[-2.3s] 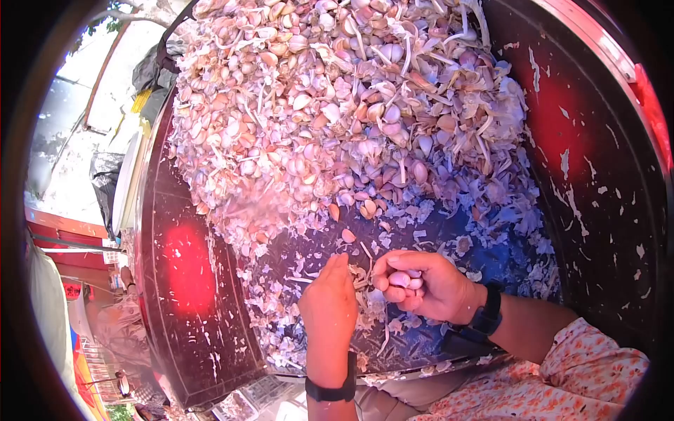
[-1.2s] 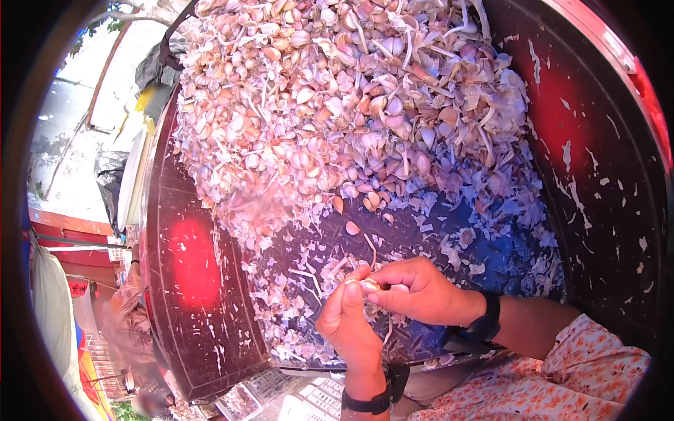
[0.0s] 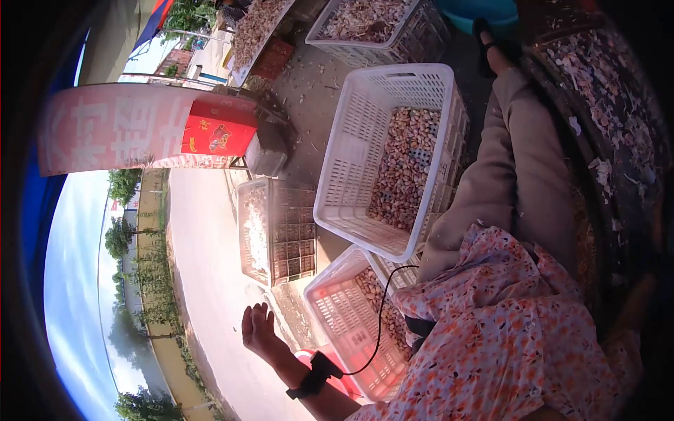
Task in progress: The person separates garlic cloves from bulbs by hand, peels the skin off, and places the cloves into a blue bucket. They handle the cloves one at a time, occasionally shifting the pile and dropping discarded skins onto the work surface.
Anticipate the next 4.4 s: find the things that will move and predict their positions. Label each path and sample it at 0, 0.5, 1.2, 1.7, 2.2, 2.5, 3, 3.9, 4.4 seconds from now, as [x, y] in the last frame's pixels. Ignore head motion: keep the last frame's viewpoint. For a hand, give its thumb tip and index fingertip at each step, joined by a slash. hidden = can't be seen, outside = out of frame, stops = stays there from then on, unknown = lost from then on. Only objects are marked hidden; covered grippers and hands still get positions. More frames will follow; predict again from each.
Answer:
left hand: [254, 313]/[249, 306] [277, 380]/[280, 381] unknown

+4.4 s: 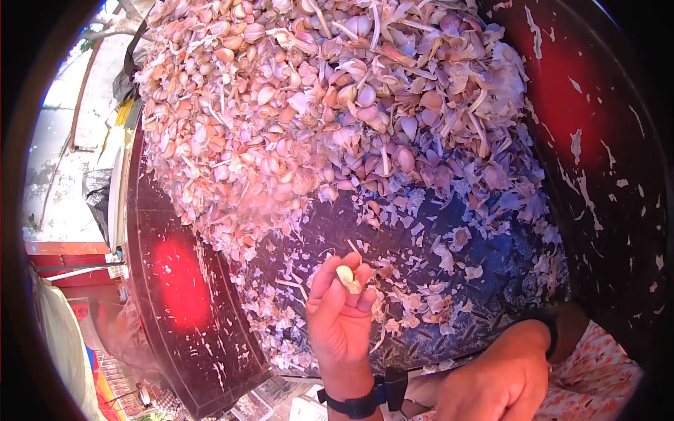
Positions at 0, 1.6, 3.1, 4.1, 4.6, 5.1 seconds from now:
round white garlic clove: hidden hidden hidden [360, 258] [370, 281] [372, 315]
right hand: outside [398, 300]/[393, 311] [426, 193]/[415, 194] [379, 261]/[365, 253] [381, 276]/[368, 278] [390, 317]/[379, 314]

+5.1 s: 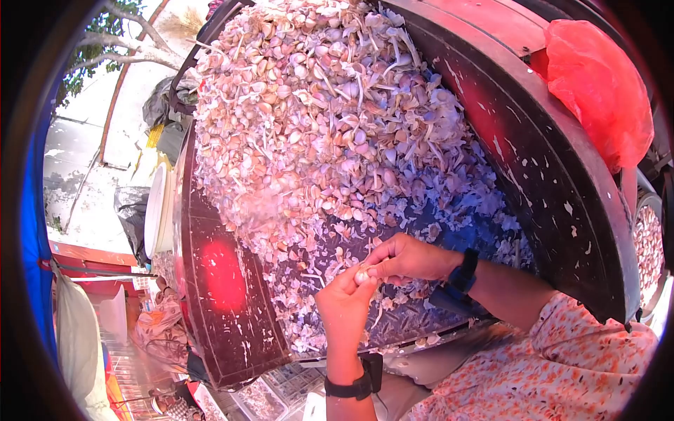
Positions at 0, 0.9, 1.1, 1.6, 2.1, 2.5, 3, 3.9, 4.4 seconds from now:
handful of garlic cloves: hidden [398, 259] [395, 269] [382, 264] [384, 262] [386, 255] [394, 252] [400, 248] [400, 254]
round white garlic clove: [362, 276] [351, 267] [352, 262] [361, 269] [363, 263] [360, 258] hidden hidden hidden
left hand: [370, 276]/[366, 267] [338, 267]/[346, 261] [340, 267]/[348, 252] [352, 272]/[353, 262] [347, 265]/[360, 259] [320, 255]/[331, 246] [346, 260]/[336, 248] [355, 253]/[352, 242] [379, 271]/[374, 259]
right hand: [372, 275]/[368, 277] [379, 241]/[382, 251] [373, 250]/[372, 263] [363, 273]/[359, 272] [364, 270]/[359, 264] [363, 262]/[356, 259] [391, 217]/[361, 237] [386, 227]/[375, 230] [383, 233]/[373, 237]

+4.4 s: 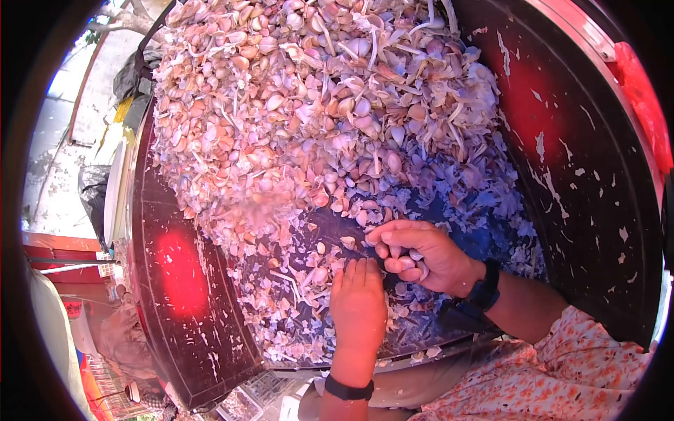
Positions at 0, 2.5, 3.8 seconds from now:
handful of garlic cloves: [412, 263] hidden [389, 265]

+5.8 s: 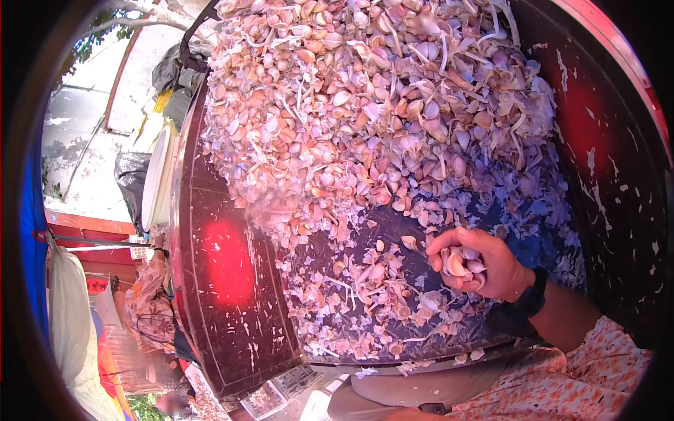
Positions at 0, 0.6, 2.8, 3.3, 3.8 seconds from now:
left hand: outside [407, 254]/[395, 237] unknown

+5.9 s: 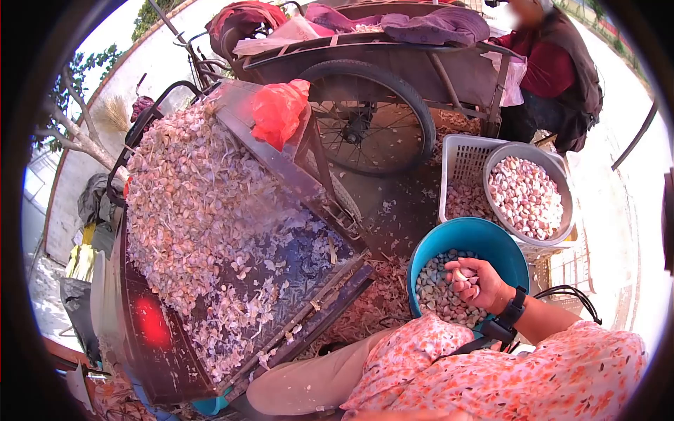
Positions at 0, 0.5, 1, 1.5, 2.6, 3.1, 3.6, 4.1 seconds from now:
cream garlic clove: hidden hidden [220, 271] [233, 294] [230, 344] [225, 302] [228, 270] hidden
left hand: outside [308, 339]/[303, 329] [265, 351]/[267, 346] [249, 344]/[245, 337] [230, 345]/[231, 336] [225, 302]/[229, 296] [232, 289]/[234, 286] [212, 265]/[210, 262]
right hand: [462, 259]/[450, 267] [409, 271]/[403, 277] [228, 278]/[227, 276] [231, 292]/[232, 293] [223, 312]/[221, 306] [224, 295]/[222, 296] [230, 265]/[226, 267] [231, 271]/[229, 273]

